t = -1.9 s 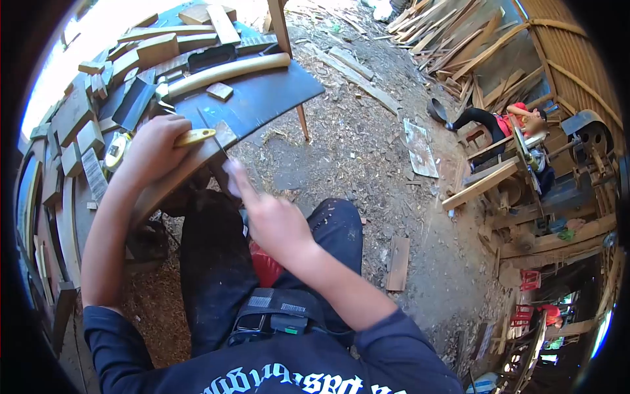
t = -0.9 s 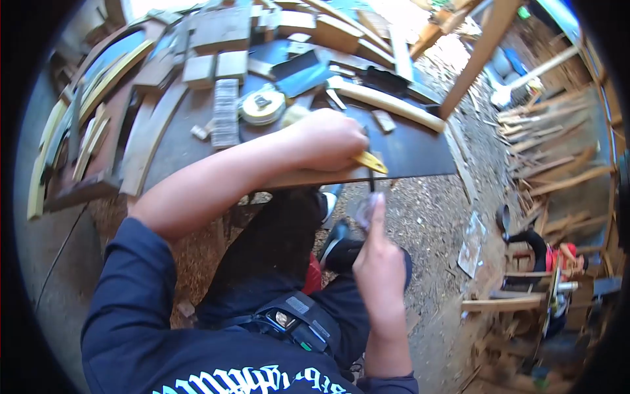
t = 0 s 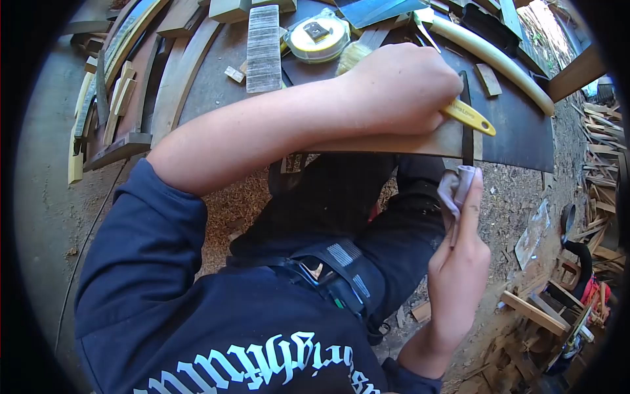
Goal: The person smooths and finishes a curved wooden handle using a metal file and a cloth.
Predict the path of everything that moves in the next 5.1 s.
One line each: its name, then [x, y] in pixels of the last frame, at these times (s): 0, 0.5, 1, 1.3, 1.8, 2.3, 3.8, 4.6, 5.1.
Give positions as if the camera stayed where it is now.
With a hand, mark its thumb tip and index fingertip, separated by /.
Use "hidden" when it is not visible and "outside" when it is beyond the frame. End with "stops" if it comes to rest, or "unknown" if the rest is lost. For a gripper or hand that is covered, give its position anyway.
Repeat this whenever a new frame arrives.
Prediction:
thin metal blade with cloth-wrapped grip: [468, 153] [469, 155] [473, 156] [470, 149] [470, 157] [467, 141] [466, 144] [464, 139] [466, 134]
left hand: [436, 107]/[425, 98] [425, 100]/[432, 89] [430, 97]/[436, 84] [417, 106]/[423, 99] [416, 96]/[419, 95] [417, 87]/[422, 76] [421, 97]/[431, 72] [425, 94]/[425, 80] [426, 95]/[419, 89]
right hand: [455, 226]/[478, 176] [458, 227]/[476, 181] [459, 220]/[477, 180] [451, 206]/[470, 170] [462, 216]/[476, 177] [458, 196]/[471, 154] [464, 203]/[475, 158] [461, 194]/[470, 153] [463, 187]/[474, 149]

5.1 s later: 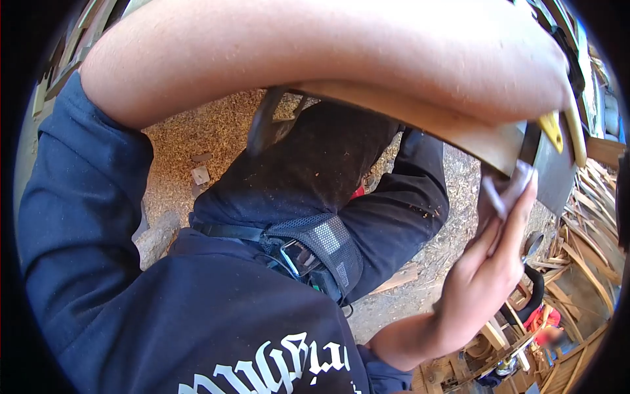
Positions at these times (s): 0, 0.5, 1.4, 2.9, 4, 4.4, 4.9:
thin metal blade with cloth-wrapped grip: [527, 158] [525, 158] [517, 178] [528, 150] [540, 145] [510, 195] [523, 185]
left hand: [514, 94]/[504, 81] [524, 106]/[530, 100] [511, 106]/[515, 101] [516, 102]/[522, 91] unknown
right hand: [501, 214]/[527, 176] [495, 216]/[525, 175] [487, 234]/[518, 197] [498, 208]/[528, 167] [487, 224]/[537, 178] [455, 274]/[512, 232] [472, 255]/[527, 220]

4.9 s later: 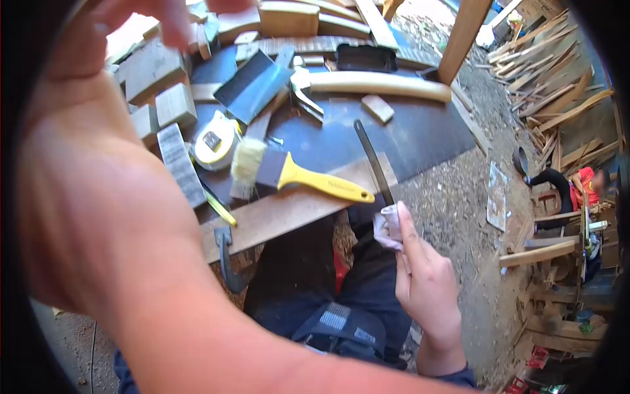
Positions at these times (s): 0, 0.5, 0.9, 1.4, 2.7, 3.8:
left hand: [344, 240]/[354, 205] [199, 239]/[186, 108] unknown
right hand: [400, 253]/[402, 203] [399, 270]/[399, 220] [385, 265]/[387, 216] [403, 268]/[405, 219] [386, 249]/[392, 193] [392, 269]/[399, 207]

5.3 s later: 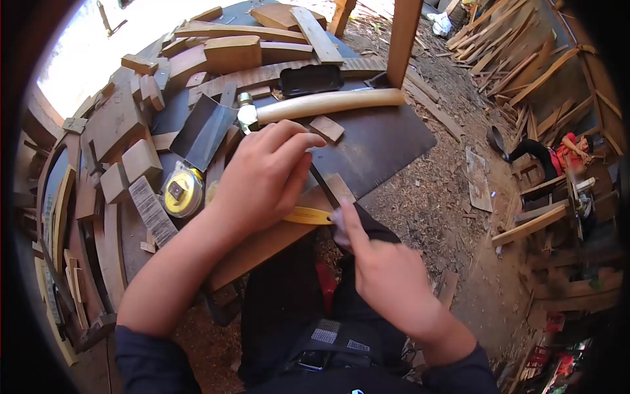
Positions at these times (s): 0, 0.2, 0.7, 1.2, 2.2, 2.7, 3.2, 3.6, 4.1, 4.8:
thin metal blade with cloth-wrapped grip: [330, 195] [329, 194] [337, 204] [327, 190] [338, 220] [346, 220] [347, 215] [346, 219] [349, 225] [330, 188]
left hand: [302, 158]/[318, 144] [299, 159]/[316, 147] [298, 158]/[311, 143] [291, 151]/[316, 125] [267, 141]/[289, 108] [281, 143]/[296, 113] [284, 143]/[300, 115] [281, 144]/[297, 116] [283, 146]/[296, 119] [276, 144]/[289, 118]
right hand: [357, 257]/[347, 200] [367, 254]/[349, 200] [365, 258]/[352, 203] [357, 248]/[345, 192] [362, 265]/[355, 211] [367, 282]/[365, 227] [355, 271]/[367, 214] [362, 280]/[371, 225] [363, 285]/[373, 229] [341, 242]/[348, 188]

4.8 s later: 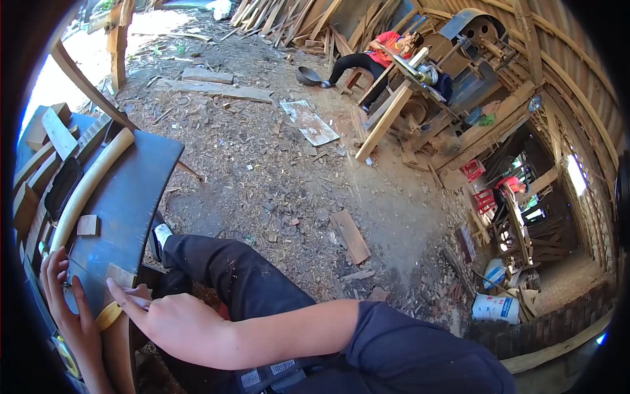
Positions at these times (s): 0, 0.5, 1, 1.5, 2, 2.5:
thin metal blade with cloth-wrapped grip: [108, 286] [111, 285] [114, 291] [115, 281] [127, 281] [130, 286]
right hand: [157, 316]/[117, 274] [160, 315]/[119, 272] [172, 322]/[127, 276] [155, 309]/[116, 280] [172, 315]/[135, 285] [179, 320]/[140, 294]

